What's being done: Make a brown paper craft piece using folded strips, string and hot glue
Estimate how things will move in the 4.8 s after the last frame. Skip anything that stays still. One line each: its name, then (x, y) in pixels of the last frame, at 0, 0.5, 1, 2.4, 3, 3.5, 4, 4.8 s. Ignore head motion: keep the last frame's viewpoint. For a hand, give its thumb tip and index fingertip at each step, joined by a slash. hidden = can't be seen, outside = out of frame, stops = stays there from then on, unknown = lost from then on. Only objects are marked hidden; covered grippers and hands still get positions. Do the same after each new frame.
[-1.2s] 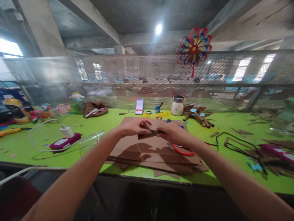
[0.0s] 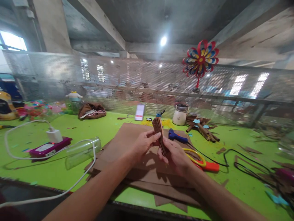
folded brown paper strip bundle: (159, 135) (155, 138) (159, 143) (161, 142) (149, 135) (153, 141) (152, 142) (151, 140)
yellow string: hidden hidden (157, 167) (159, 165) (152, 159) (151, 165) stops
left hand: (161, 135)/(164, 135) (160, 135)/(160, 136) (164, 140)/(167, 140) (170, 142)/(168, 141) (157, 129)/(159, 131) (160, 134)/(163, 136) (157, 134)/(161, 142) (152, 132)/(157, 138)
right hand: (163, 138)/(157, 145) (162, 140)/(155, 151) (166, 136)/(164, 140) (165, 142)/(161, 137) (164, 141)/(165, 145) (157, 144)/(154, 149) (153, 151)/(151, 153) (153, 152)/(148, 152)

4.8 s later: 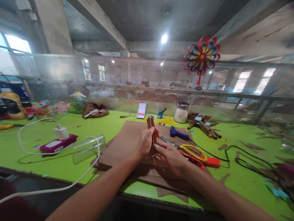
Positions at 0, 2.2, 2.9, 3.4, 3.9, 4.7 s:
folded brown paper strip bundle: (152, 135) (147, 135) (150, 137) (151, 138) (152, 141) (151, 139)
yellow string: (154, 160) (146, 161) (144, 160) (143, 161) (144, 161) (146, 161)
left hand: (153, 127)/(158, 133) (150, 133)/(150, 133) (155, 135)/(154, 136) (156, 137)/(156, 138) (159, 142)/(158, 142) (154, 133)/(156, 135)
right hand: (154, 146)/(149, 146) (163, 101)/(163, 102) (170, 81)/(171, 84) (162, 83)/(163, 83) (155, 149)/(154, 156) (156, 166)/(159, 174)

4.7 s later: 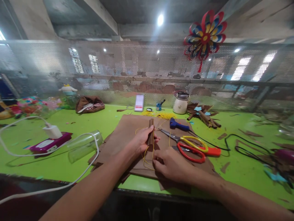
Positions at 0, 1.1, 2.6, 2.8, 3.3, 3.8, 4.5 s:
folded brown paper strip bundle: (151, 133) (156, 133) (161, 136) (162, 135) (162, 134) (162, 131) (163, 134)
yellow string: (147, 157) (149, 164) stops
left hand: (154, 127)/(156, 129) (162, 130)/(163, 132) (168, 137)/(169, 139) (168, 136)/(168, 140) (169, 137)/(168, 138) (167, 135)/(166, 138) (167, 139)/(167, 142)
right hand: (157, 162)/(160, 169) (168, 129)/(167, 130) (169, 128)/(166, 123) (170, 127)/(168, 122) (169, 126)/(169, 123) (174, 120)/(174, 123) (171, 129)/(167, 123)

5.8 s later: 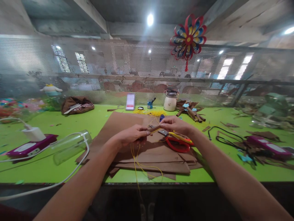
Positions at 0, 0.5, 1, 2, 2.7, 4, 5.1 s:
folded brown paper strip bundle: (150, 132) (150, 129) (143, 121) (139, 122) (138, 123) (131, 123) (147, 120)
yellow string: (135, 160) (135, 157) (134, 151) (135, 153) (136, 155) (133, 152) (133, 154)
blue hot glue gun: (162, 118) (162, 118) (162, 118) (162, 118) (162, 118) (185, 109) (163, 110)
left hand: (152, 133)/(154, 137) (152, 131)/(150, 137) (143, 121)/(145, 127) (140, 122)/(141, 126) (138, 123)/(140, 126) (132, 123)/(134, 123) (148, 124)/(148, 131)
right hand: (161, 127)/(161, 130) (161, 124)/(162, 128) (161, 114)/(160, 114) (164, 106)/(164, 106) (160, 105)/(161, 107) (191, 120)/(188, 117) (170, 124)/(167, 130)

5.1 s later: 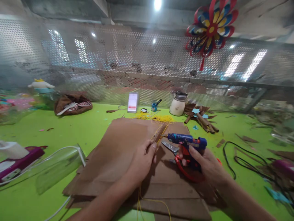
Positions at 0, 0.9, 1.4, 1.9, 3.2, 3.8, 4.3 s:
blue hot glue gun: (188, 143) (190, 141) (193, 139) (196, 137) (196, 137) (192, 142) (192, 140)
right hand: (188, 148)/(182, 155) (189, 147)/(187, 158) (191, 145)/(189, 157) (193, 142)/(189, 150) (194, 142)/(186, 148) (189, 147)/(186, 159) (191, 146)/(186, 157)

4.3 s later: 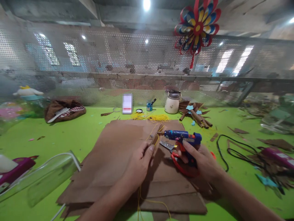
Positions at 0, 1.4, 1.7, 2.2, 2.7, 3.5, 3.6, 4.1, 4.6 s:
blue hot glue gun: (184, 138) (179, 143) (180, 143) (179, 146) (179, 146) (192, 129) (192, 126) (175, 128) (171, 125)
right hand: (184, 143)/(181, 154) (179, 149)/(184, 162) (179, 148)/(184, 160) (177, 151)/(184, 163) (177, 152)/(187, 166) (188, 131)/(185, 137) (186, 127)/(185, 133) (177, 129)/(174, 122) (169, 130)/(169, 134)

